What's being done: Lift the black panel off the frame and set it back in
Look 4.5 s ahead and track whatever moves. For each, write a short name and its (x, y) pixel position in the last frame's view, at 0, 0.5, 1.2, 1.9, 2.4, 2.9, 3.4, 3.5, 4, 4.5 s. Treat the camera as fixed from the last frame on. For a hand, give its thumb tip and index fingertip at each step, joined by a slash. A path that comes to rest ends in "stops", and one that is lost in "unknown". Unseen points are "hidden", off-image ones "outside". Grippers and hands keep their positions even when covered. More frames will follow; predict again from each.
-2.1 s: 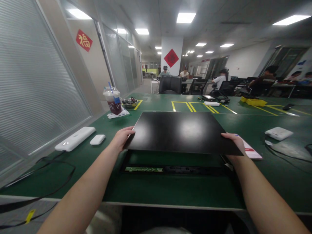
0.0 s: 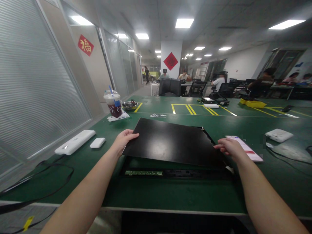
left hand: (140, 136)/(135, 133) (142, 139)/(135, 135) (142, 139)/(136, 135) (143, 140)/(138, 137) (144, 141)/(138, 138) (145, 142)/(141, 136) (144, 143)/(140, 137) (144, 143)/(140, 137) (143, 145)/(140, 141) (142, 147)/(139, 143)

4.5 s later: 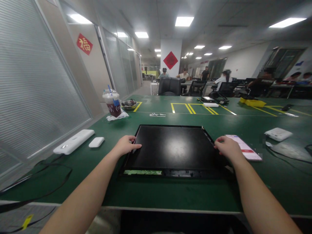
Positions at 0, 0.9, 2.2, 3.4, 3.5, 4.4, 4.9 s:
left hand: (141, 146)/(138, 142) (139, 142)/(138, 139) (136, 140)/(140, 139) (140, 133)/(136, 129) (141, 133)/(138, 130) (141, 137)/(142, 129) (141, 134)/(141, 128)
right hand: (216, 144)/(215, 144) (216, 143)/(215, 144) (211, 145)/(209, 142) (211, 145)/(209, 142) (211, 145)/(209, 142) (211, 145)/(209, 141) (211, 144)/(210, 139)

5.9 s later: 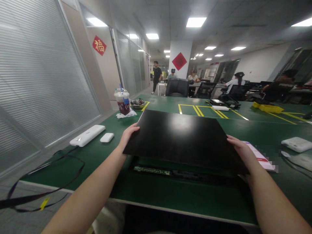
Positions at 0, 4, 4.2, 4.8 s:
black flat panel: (182, 137) (194, 130) (190, 132) (183, 132)
left hand: (141, 128)/(143, 122) (145, 127)/(146, 129) (147, 132)/(148, 128) (148, 136)/(146, 123)
right hand: (225, 139)/(222, 135) (237, 140)/(237, 134) (231, 141)/(229, 134) (220, 147)/(220, 132)

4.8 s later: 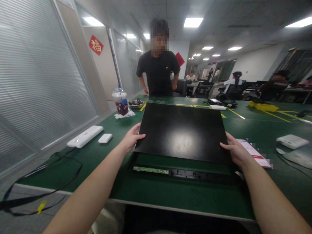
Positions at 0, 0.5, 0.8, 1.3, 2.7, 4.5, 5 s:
black flat panel: (182, 131) (183, 136) (183, 138) (182, 141) (181, 142) (180, 145) (180, 146)
left hand: (147, 136)/(145, 123) (151, 138)/(146, 128) (152, 139)/(145, 130) (152, 143)/(146, 133) (153, 144)/(147, 133) (151, 146)/(146, 137) (151, 147)/(147, 136)
right hand: (218, 145)/(218, 131) (219, 146)/(217, 134) (214, 145)/(216, 138) (213, 147)/(218, 142) (213, 148)/(216, 144) unknown

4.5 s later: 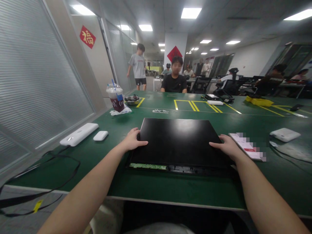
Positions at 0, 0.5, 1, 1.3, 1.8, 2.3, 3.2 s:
left hand: (147, 142)/(143, 134) (148, 143)/(144, 132) (148, 144)/(145, 132) (148, 144)/(146, 133) (140, 138)/(138, 134) unknown

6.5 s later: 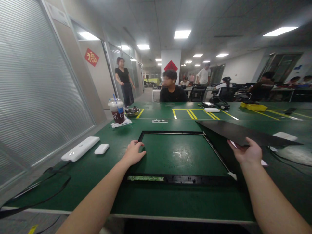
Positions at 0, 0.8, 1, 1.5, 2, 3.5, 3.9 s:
black flat panel: (241, 135) (228, 129) (212, 125) (174, 138) (168, 141) (174, 148) (174, 149)
left hand: (144, 152)/(143, 147) (145, 150)/(144, 144) (142, 143)/(142, 140) (136, 138)/(138, 135) (134, 136)/(136, 125) (140, 142)/(141, 133) (141, 142)/(142, 135)
right hand: (243, 139)/(246, 135) (238, 140)/(242, 136) (234, 139)/(236, 134) (217, 144)/(214, 139) (210, 149)/(211, 144) (218, 144)/(219, 145) (218, 145)/(219, 146)

